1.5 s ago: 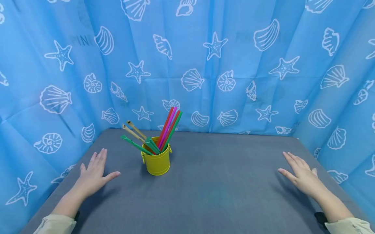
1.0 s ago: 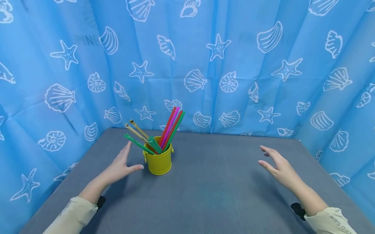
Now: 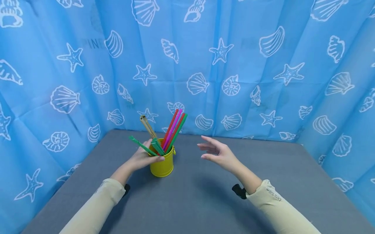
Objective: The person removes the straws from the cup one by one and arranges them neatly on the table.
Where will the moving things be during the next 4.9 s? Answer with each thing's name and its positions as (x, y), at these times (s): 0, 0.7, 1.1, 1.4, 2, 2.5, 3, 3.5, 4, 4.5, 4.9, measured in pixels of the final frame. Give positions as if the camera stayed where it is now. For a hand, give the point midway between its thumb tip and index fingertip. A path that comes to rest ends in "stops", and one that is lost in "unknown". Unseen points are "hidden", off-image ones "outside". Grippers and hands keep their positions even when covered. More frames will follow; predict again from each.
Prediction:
green wrapped straw: (159, 149) (159, 149) (159, 148) (159, 148) (170, 136) (185, 126) (193, 135) (195, 148) (191, 157) (189, 160) (188, 164)
right hand: (205, 147) (169, 146) (164, 147) (164, 147) (174, 133) (193, 118) (198, 126) (199, 136) (195, 142) (193, 144) (192, 148)

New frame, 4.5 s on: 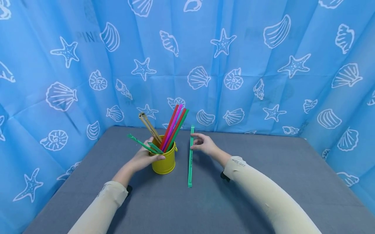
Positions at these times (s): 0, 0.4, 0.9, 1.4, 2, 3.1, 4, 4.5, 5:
right hand: (194, 141) (193, 145) (194, 149) (194, 152) unknown

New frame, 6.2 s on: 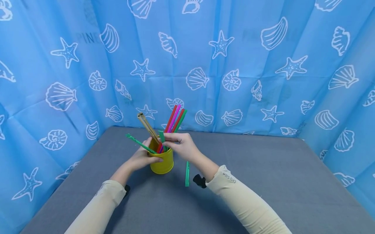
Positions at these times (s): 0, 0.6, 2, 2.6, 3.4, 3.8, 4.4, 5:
green wrapped straw: (163, 142) (177, 128) (202, 140) (203, 149) (201, 158) (201, 162) stops
right hand: (165, 140) (183, 120) (208, 126) (208, 133) (204, 141) (204, 145) (204, 151) (202, 154)

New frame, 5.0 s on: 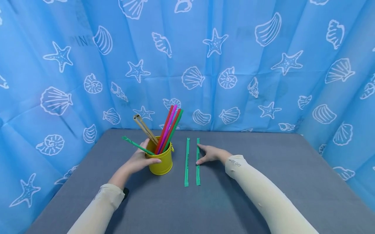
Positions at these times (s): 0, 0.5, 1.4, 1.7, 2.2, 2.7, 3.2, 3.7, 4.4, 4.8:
green wrapped straw: (172, 131) (172, 131) (172, 131) (172, 131) (172, 131) (172, 131) (174, 132) (179, 127) (183, 121) (190, 116)
right hand: (200, 154) (199, 154) (202, 150) (193, 136) (180, 126) (176, 129) (181, 126) (187, 117) (192, 109) (201, 102)

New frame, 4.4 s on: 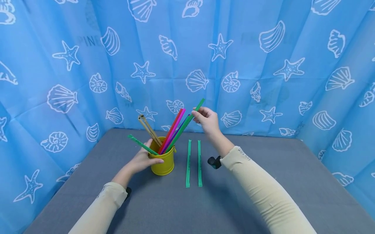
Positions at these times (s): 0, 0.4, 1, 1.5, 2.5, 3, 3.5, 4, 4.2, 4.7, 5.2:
green wrapped straw: (187, 122) (194, 117) (213, 112) (220, 133) (222, 143) (218, 151) (213, 157) (212, 160) stops
right hand: (196, 110) (205, 104) (224, 100) (225, 109) (222, 126) (218, 136) (213, 143) (212, 148) (211, 150) (212, 155) (211, 158)

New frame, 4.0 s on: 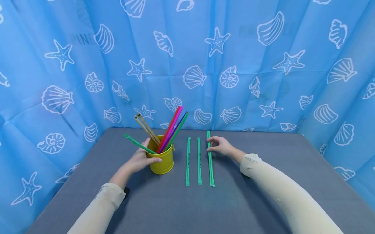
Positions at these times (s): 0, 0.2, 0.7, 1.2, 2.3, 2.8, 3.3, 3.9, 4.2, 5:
right hand: (211, 146) (210, 148) (211, 152) (211, 155) (210, 155) (213, 150) (206, 136) (175, 140) (160, 145) (149, 150)

